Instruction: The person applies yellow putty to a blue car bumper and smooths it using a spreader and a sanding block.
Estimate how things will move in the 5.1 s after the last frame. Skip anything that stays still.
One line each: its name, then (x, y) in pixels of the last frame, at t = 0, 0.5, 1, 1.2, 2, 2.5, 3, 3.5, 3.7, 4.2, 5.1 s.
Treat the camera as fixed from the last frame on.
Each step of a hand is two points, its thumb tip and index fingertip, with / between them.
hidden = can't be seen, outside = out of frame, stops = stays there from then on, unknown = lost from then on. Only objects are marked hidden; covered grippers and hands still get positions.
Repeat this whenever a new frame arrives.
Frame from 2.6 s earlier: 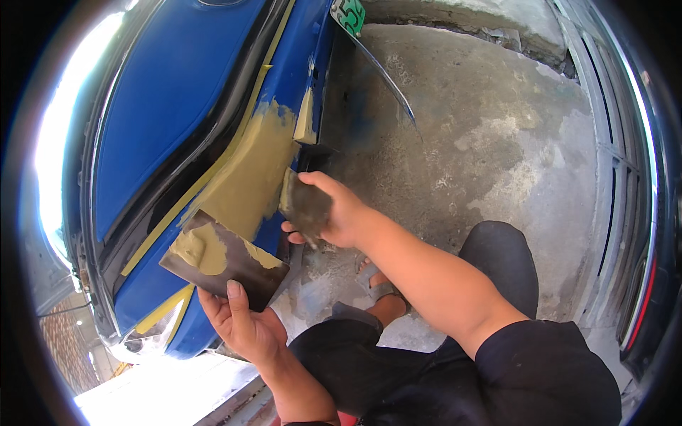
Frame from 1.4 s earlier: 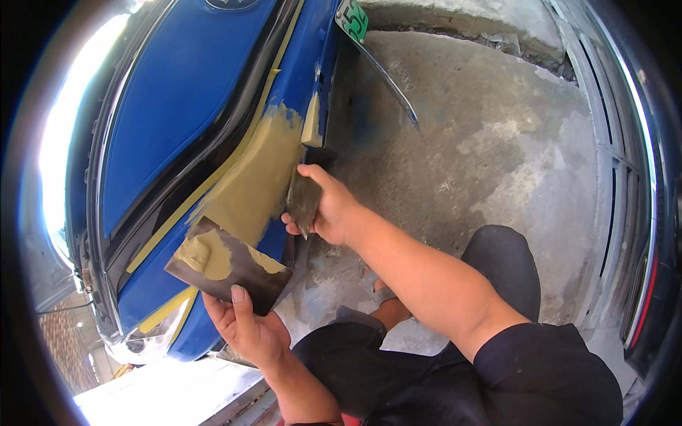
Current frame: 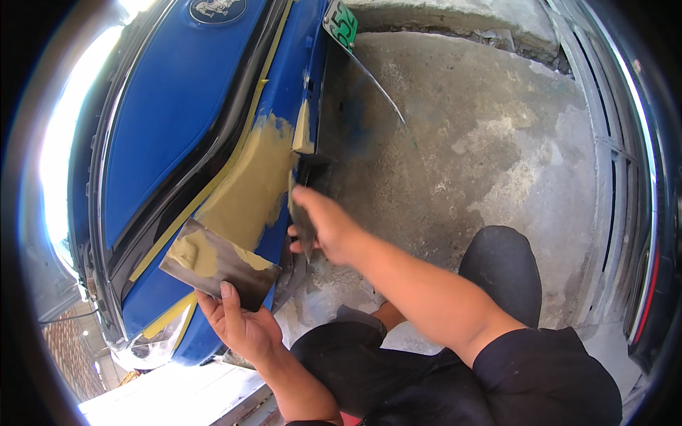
metal palette with a blob of yellow putty: (221, 265) (223, 265) (215, 268) (216, 270) (218, 268) (218, 267) (216, 265) (223, 260) (231, 255) (226, 246) (219, 244)
dark metal putty spreader: (302, 218) (269, 216) (321, 209) (313, 199) (306, 206) (313, 222) (310, 213) (274, 210) (283, 257) (287, 222) (317, 158)
left hand: (222, 287)/(201, 267) (225, 286)/(206, 264) (218, 289)/(199, 268) (219, 290)/(199, 270) (218, 291)/(197, 270) (219, 289)/(198, 267) (220, 285)/(199, 264) (226, 281)/(208, 255) (232, 275)/(213, 250) (242, 266)/(219, 243) (237, 266)/(218, 247)
right hand: (292, 191)/(287, 198) (280, 236)/(267, 212) (317, 187)/(301, 198) (313, 169)/(295, 186) (306, 176)/(287, 195) (310, 193)/(291, 211) (310, 183)/(291, 202) (279, 215)/(274, 200) (309, 265)/(286, 239) (318, 250)/(289, 231) (342, 188)/(318, 167)

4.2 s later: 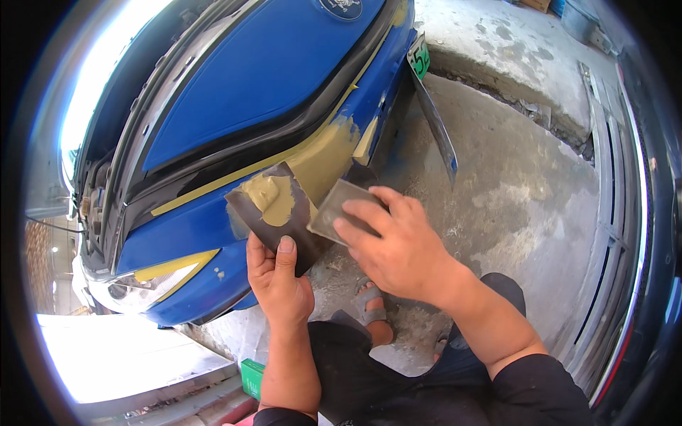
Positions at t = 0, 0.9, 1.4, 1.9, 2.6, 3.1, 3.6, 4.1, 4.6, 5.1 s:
dark metal putty spreader: (347, 214) (384, 171) (381, 139) (377, 145) (380, 125) (384, 120) (377, 141) (379, 144) (388, 160) (398, 178)
right hand: (364, 247)/(348, 223) (395, 203)/(383, 179) (388, 157)/(377, 145) (386, 159)/(378, 153) (392, 139)/(382, 130) (396, 133)/(385, 125) (392, 156)/(379, 149) (385, 166)/(377, 154) (393, 183)/(382, 162) (400, 146)/(384, 162)

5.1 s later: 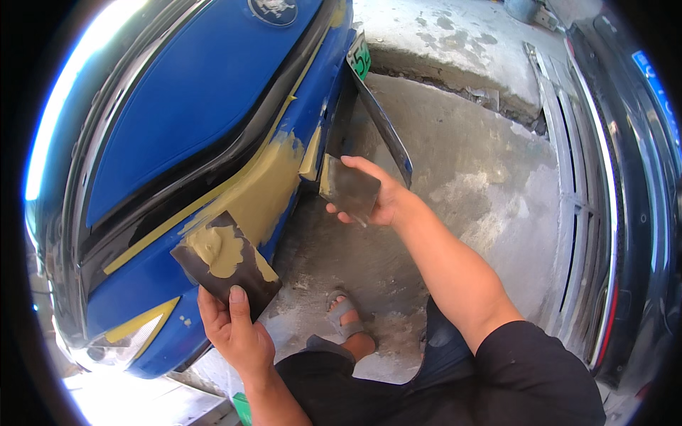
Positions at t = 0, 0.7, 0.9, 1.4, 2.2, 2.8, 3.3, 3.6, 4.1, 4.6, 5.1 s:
metal palette with a blob of yellow putty: (226, 263) (231, 255) (231, 257) (233, 256) (227, 256) (235, 249) (256, 246) (252, 242) (247, 237) (229, 252) (228, 250)
dark metal putty spreader: (348, 190) (339, 190) (325, 178) (337, 162) (334, 182) (322, 158) (319, 193) (326, 253) (325, 264) (318, 168) (313, 168)
left hand: (235, 291)/(215, 266) (238, 283)/(215, 257) (238, 284)/(216, 257) (239, 284)/(216, 257) (235, 283)/(212, 258) (242, 275)/(219, 250) (260, 269)/(236, 239) (262, 264)/(237, 235) (259, 270)/(234, 240) (237, 283)/(211, 256) (237, 279)/(209, 251)
right hand: (346, 157)/(331, 176) (333, 155)/(318, 177) (322, 143)/(311, 166) (333, 133)/(316, 154) (327, 145)/(316, 161) (328, 168)/(319, 157) (329, 212)/(318, 194) (344, 279)/(326, 254) (341, 292)/(327, 272) (324, 178)/(319, 168) (319, 182)/(317, 168)

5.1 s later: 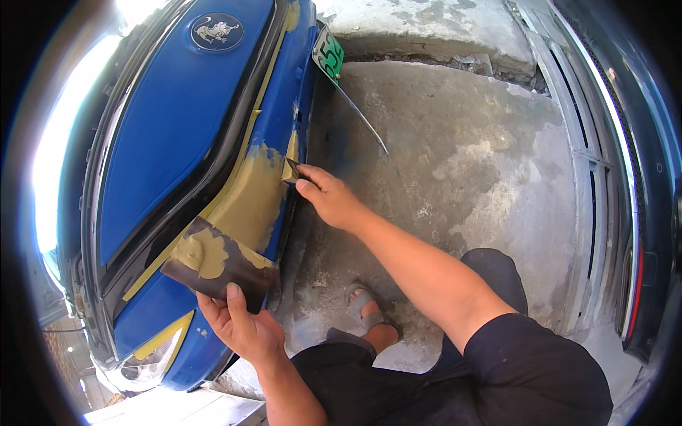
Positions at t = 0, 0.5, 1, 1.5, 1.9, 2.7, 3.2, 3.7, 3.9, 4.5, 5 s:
metal palette with a blob of yellow putty: (220, 264) (223, 260) (226, 255) (224, 260) (222, 261) (223, 266) (224, 261) (228, 266) (242, 260) (228, 270) (231, 267)
dark metal putty spreader: (296, 171) (298, 153) (293, 144) (291, 150) (290, 150) (322, 177) (314, 191) (330, 191) (293, 249) (294, 159) (292, 164)
left hand: (229, 289)/(205, 268) (233, 285)/(207, 263) (234, 279)/(211, 257) (233, 283)/(210, 261) (232, 285)/(207, 263) (234, 289)/(208, 267) (233, 285)/(209, 263) (234, 290)/(213, 266) (245, 284)/(227, 259) (236, 291)/(218, 269) (237, 289)/(219, 265)
right hand: (303, 185)/(302, 171) (302, 165)/(301, 155) (298, 156)/(297, 150) (297, 160)/(296, 151) (296, 158)/(296, 153) (315, 147)/(303, 169) (305, 156)/(296, 178) (315, 171)/(306, 181) (317, 269)/(289, 244) (318, 172)/(300, 164) (316, 171)/(303, 167)

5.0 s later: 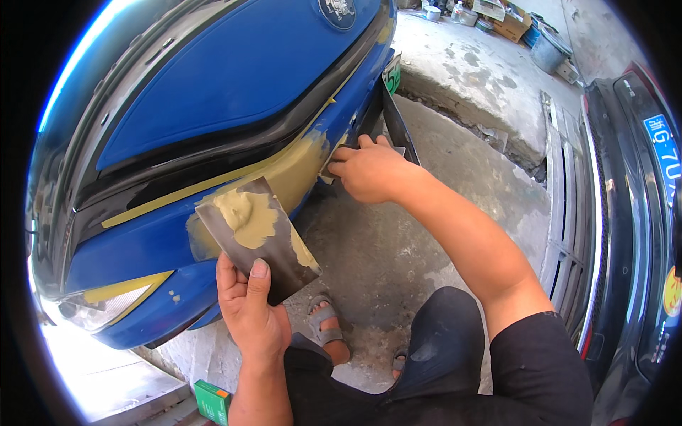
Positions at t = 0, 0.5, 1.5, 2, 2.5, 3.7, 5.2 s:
metal palette with a blob of yellow putty: (258, 239) (258, 243) (256, 241) (255, 240) (300, 254) (282, 268) (313, 275)
dark metal putty spreader: (334, 163) (359, 147) (355, 149) (362, 147) (359, 216) (284, 208) (332, 216)
right hand: (355, 179)/(340, 170) (370, 167)/(354, 154) (365, 168)/(351, 154) (363, 165)/(355, 148) (382, 208)/(347, 191) (342, 195)/(337, 161) (349, 200)/(314, 216)

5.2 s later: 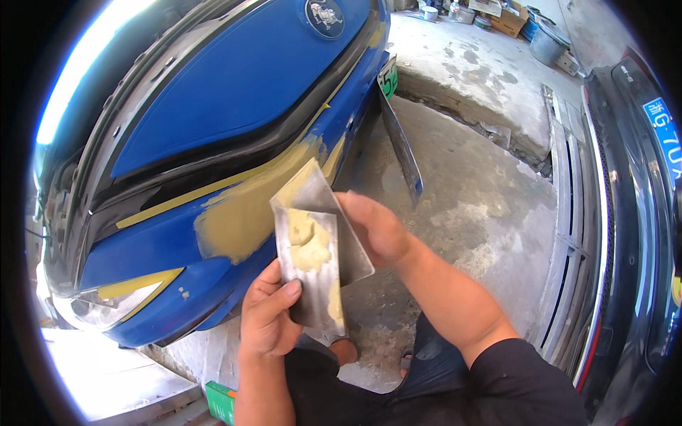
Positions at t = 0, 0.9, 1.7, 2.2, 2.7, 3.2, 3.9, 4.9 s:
metal palette with a blob of yellow putty: (310, 268) (244, 266) (321, 303) (319, 306) (328, 307) (326, 304) (324, 299) (323, 297)
dark metal putty spreader: (326, 213) (350, 251) (353, 187) (343, 180) (346, 180) (346, 180) (354, 182) (345, 180)
left hand: (297, 286)/(303, 246) (261, 295)/(235, 265) (317, 315)/(315, 296) (315, 316)/(317, 298) (323, 317)/(326, 300) (321, 314)/(324, 297) (319, 309)/(322, 292) (318, 307)/(321, 289)
right hand: (342, 197)/(311, 213) (364, 277)/(351, 254) (366, 212)/(344, 194) (354, 206)/(334, 189) (351, 201)/(342, 184) (348, 204)/(341, 186) (358, 203)/(344, 188) (352, 202)/(338, 187)

